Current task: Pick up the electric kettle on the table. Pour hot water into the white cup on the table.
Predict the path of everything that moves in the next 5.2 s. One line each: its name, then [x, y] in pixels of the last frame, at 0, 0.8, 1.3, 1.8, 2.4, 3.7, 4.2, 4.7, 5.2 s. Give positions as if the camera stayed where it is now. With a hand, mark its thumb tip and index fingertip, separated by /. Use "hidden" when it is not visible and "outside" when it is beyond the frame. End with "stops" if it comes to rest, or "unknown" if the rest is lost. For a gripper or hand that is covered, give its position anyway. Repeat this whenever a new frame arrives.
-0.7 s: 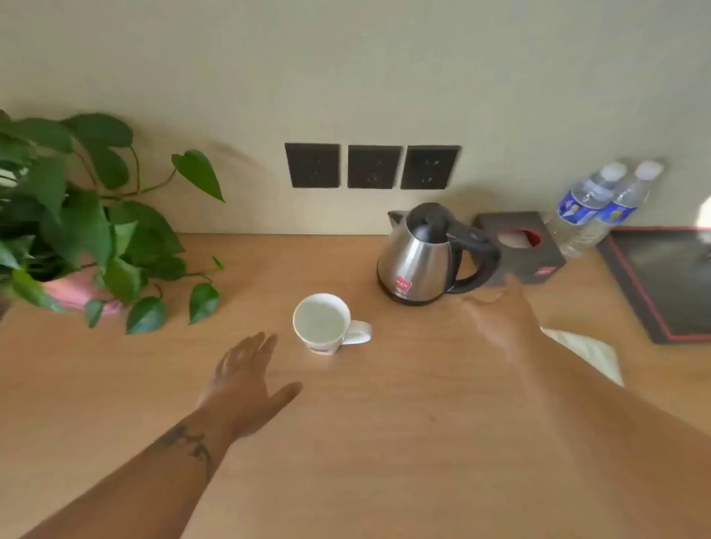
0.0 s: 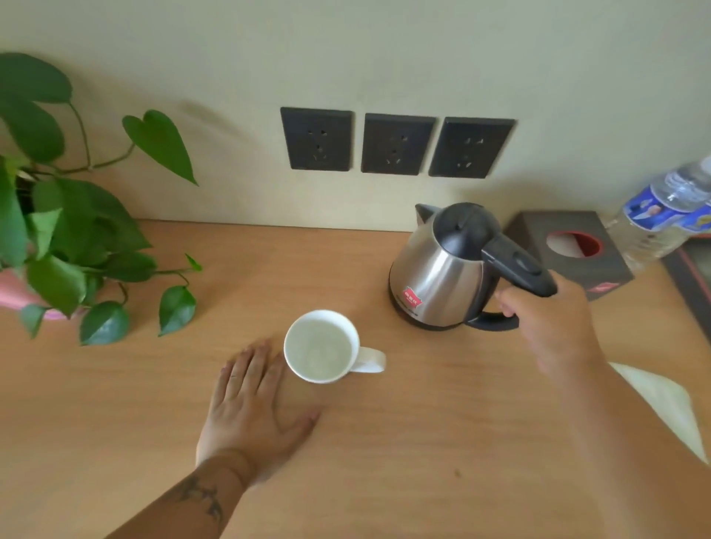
stainless steel electric kettle with black handle: [450, 270] [458, 375] [439, 403] [433, 391] [441, 411] [450, 423] [427, 431] [397, 443] [448, 414]
left hand: [315, 409]/[278, 349] [316, 409]/[276, 346] [311, 419]/[263, 351] stops
right hand: [505, 297]/[516, 301] [523, 367]/[516, 356] [506, 379]/[499, 370] [497, 365]/[492, 349] [486, 372]/[502, 377] [428, 381]/[478, 370] unknown

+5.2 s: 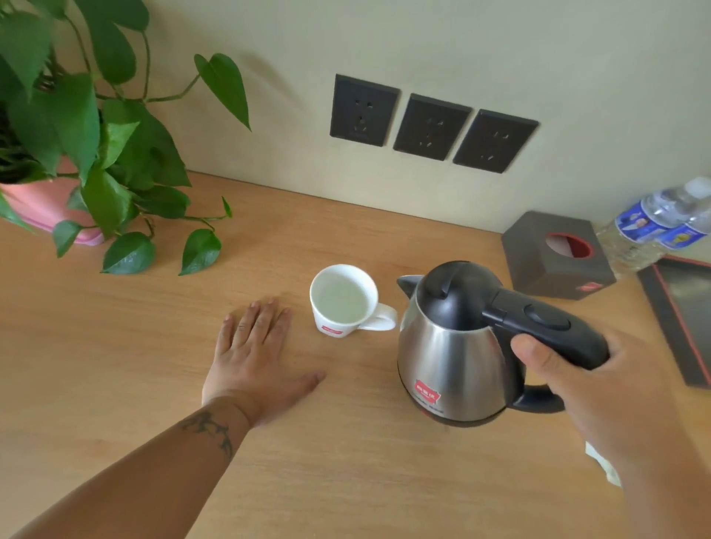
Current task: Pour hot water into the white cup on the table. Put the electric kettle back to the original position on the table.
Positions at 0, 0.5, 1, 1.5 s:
stainless steel electric kettle with black handle: [467, 345] [470, 320] [455, 273] [452, 253]
right hand: [511, 347]/[529, 337] [516, 334]/[533, 350] [492, 277]/[495, 293] [480, 256]/[485, 272]

